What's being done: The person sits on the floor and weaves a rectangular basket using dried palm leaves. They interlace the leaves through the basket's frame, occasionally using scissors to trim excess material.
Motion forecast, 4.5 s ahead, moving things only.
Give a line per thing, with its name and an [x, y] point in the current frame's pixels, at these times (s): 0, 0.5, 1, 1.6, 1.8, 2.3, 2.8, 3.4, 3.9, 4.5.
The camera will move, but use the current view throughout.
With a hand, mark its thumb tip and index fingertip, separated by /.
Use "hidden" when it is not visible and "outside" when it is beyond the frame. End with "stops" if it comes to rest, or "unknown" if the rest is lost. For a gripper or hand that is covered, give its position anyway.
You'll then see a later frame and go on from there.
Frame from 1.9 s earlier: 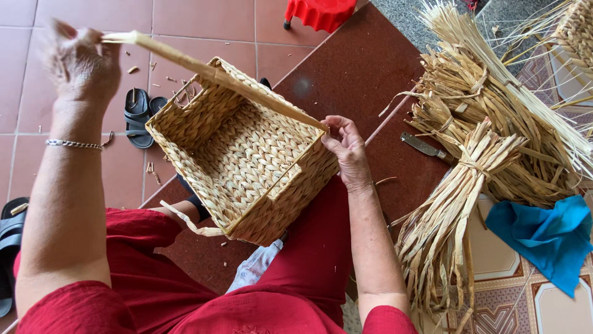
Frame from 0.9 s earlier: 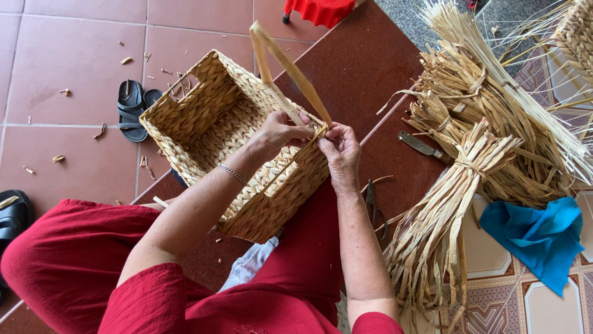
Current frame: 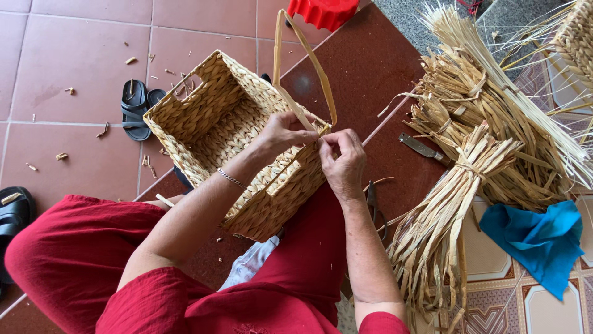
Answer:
long dried leaf strip: [285, 16] [332, 162] [344, 200] [325, 191] [336, 191] [260, 136] [240, 91] [221, 95] [250, 96] [270, 66]
left hand: [318, 134]/[318, 125] [315, 137]/[318, 120] [318, 138]/[319, 132] [315, 139]/[307, 141] [317, 147]/[320, 131] [286, 103]/[295, 115] [184, 40]/[180, 39] [136, 50]/[126, 42] [300, 116]/[303, 115] [324, 133]/[323, 121]
right hand: [325, 141]/[329, 142] [380, 250]/[380, 251] [357, 249]/[362, 236] [322, 199]/[326, 213] [339, 206]/[332, 213] [325, 133]/[324, 119] [324, 140]/[325, 123] [322, 140]/[325, 122] [321, 138]/[327, 122] [320, 139]/[329, 137]

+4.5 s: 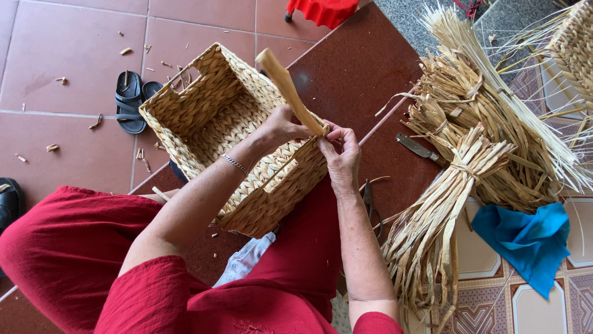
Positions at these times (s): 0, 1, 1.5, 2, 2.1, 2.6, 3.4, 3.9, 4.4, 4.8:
long dried leaf strip: [271, 64] [263, 78] [334, 195] [331, 216] [330, 214] [312, 179] [260, 117] [223, 91] [224, 96] [260, 100]
left hand: [323, 132]/[322, 121] [318, 133]/[319, 129] [311, 135]/[313, 129] [310, 144]/[315, 138] [307, 147]/[310, 138] [309, 143]/[310, 135] [265, 104]/[275, 110] [181, 50]/[148, 28] [159, 64]/[150, 67] [271, 105]/[285, 116]
right hand: [319, 138]/[328, 136] [325, 149]/[324, 150] [364, 277]/[366, 276] [348, 224]/[346, 210] [335, 197]/[330, 187] [305, 190]/[308, 201] [316, 139]/[323, 119] [311, 149]/[325, 119] [311, 150]/[328, 119] [309, 150]/[333, 123]

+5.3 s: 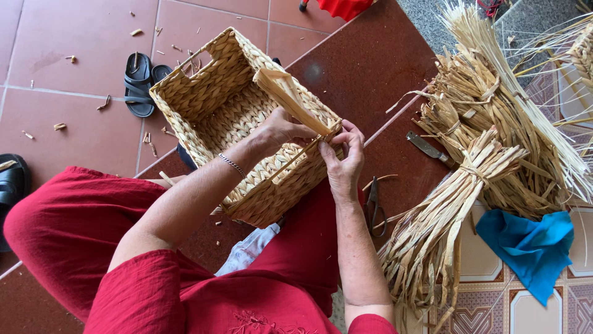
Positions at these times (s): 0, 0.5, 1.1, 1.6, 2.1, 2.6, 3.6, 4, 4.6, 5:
long dried leaf strip: [266, 79] [272, 80] [280, 69] [330, 175] [330, 210] [316, 179] [240, 114] [228, 85] [235, 90] [266, 116]
left hand: [318, 132]/[319, 121] [324, 130]/[322, 116] [325, 130]/[324, 126] [319, 130]/[318, 126] [315, 142]/[323, 135] [303, 148]/[316, 133] [261, 102]/[269, 105] [207, 61]/[178, 38] [179, 55]/[201, 66] [298, 135]/[299, 128]
right hand: [320, 143]/[335, 136] [319, 144]/[327, 138] [321, 142]/[327, 147] [353, 243]/[354, 247] [345, 291]/[342, 284] [312, 188]/[314, 202] [321, 140]/[342, 110] [319, 150]/[342, 113] [318, 151]/[343, 114] [313, 148]/[342, 113]

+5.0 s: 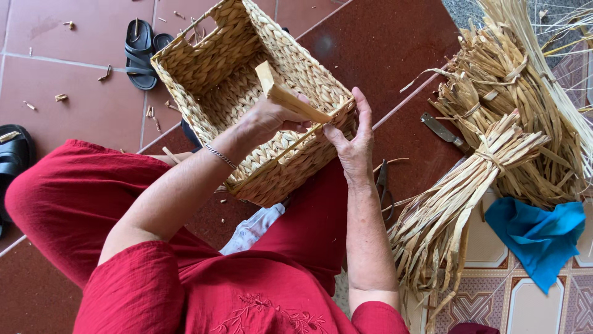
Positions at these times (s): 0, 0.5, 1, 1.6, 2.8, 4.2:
rectangular woven basket: [255, 100] [254, 99] [253, 98] [252, 99] [254, 91] [263, 85]
long dried leaf strip: [273, 90] [270, 78] [279, 82] [276, 80] [335, 174] [273, 109]
left hand: [308, 112]/[309, 105] [318, 113]/[316, 109] [324, 122]/[320, 112] [315, 119]/[321, 106] [297, 132]/[290, 142] [289, 110]/[285, 118]
right hand: [323, 126]/[356, 90] [324, 126]/[356, 90] [322, 126]/[358, 90] [323, 128]/[339, 124] [347, 247]/[350, 230] [327, 131]/[319, 126]

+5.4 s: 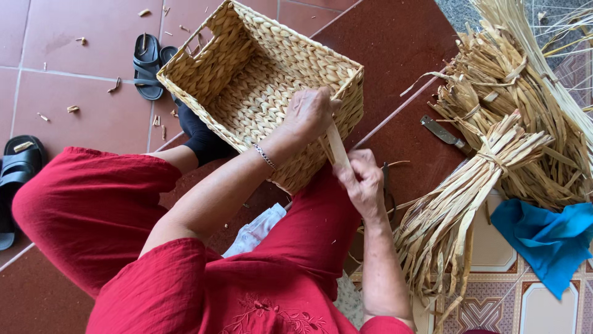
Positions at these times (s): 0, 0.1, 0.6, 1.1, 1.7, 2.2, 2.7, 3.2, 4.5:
long dried leaf strip: [339, 153] [339, 155] [336, 161] [266, 139] [319, 132] [320, 139] [334, 146] [305, 179] [319, 148]
left hand: [340, 101]/[324, 107] [341, 100]/[325, 107] [336, 106]/[326, 102] [276, 119]/[273, 125] [291, 110]/[272, 96] [331, 113]/[318, 115] [324, 114]/[321, 112] [311, 143]/[314, 115] [332, 117]/[316, 116]
right hand: [336, 169]/[339, 178] [336, 176]/[344, 190] [336, 185]/[343, 201] [318, 160]/[304, 159] [316, 138]/[318, 140] [319, 147]/[324, 149] [328, 162]/[340, 172] [302, 209]/[306, 200] [316, 161]/[325, 157]

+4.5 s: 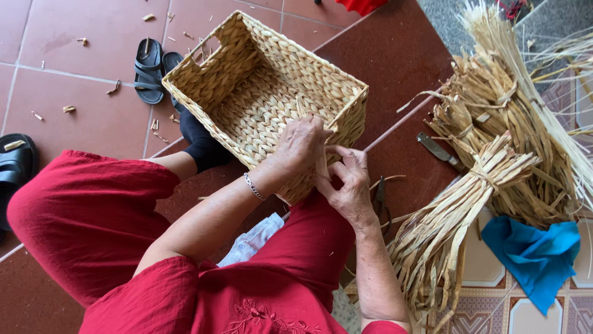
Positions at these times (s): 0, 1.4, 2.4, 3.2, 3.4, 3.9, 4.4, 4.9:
long dried leaf strip: [320, 162] [284, 136] [316, 123] [321, 165] [321, 184] [263, 140] [256, 115] [252, 122]
left hand: [333, 133]/[318, 131] [301, 144]/[290, 149] [322, 140]/[310, 144] [322, 135]/[310, 146] [311, 144]/[309, 139] [291, 141]/[295, 138] [254, 105]/[197, 64] [238, 117]/[232, 107]
right hand: [317, 176]/[326, 173] [318, 160]/[317, 145] [313, 158]/[316, 149] [310, 188]/[326, 191] [313, 205]/[332, 212] [315, 171]/[306, 178] [304, 170]/[315, 158] [309, 167]/[315, 153]

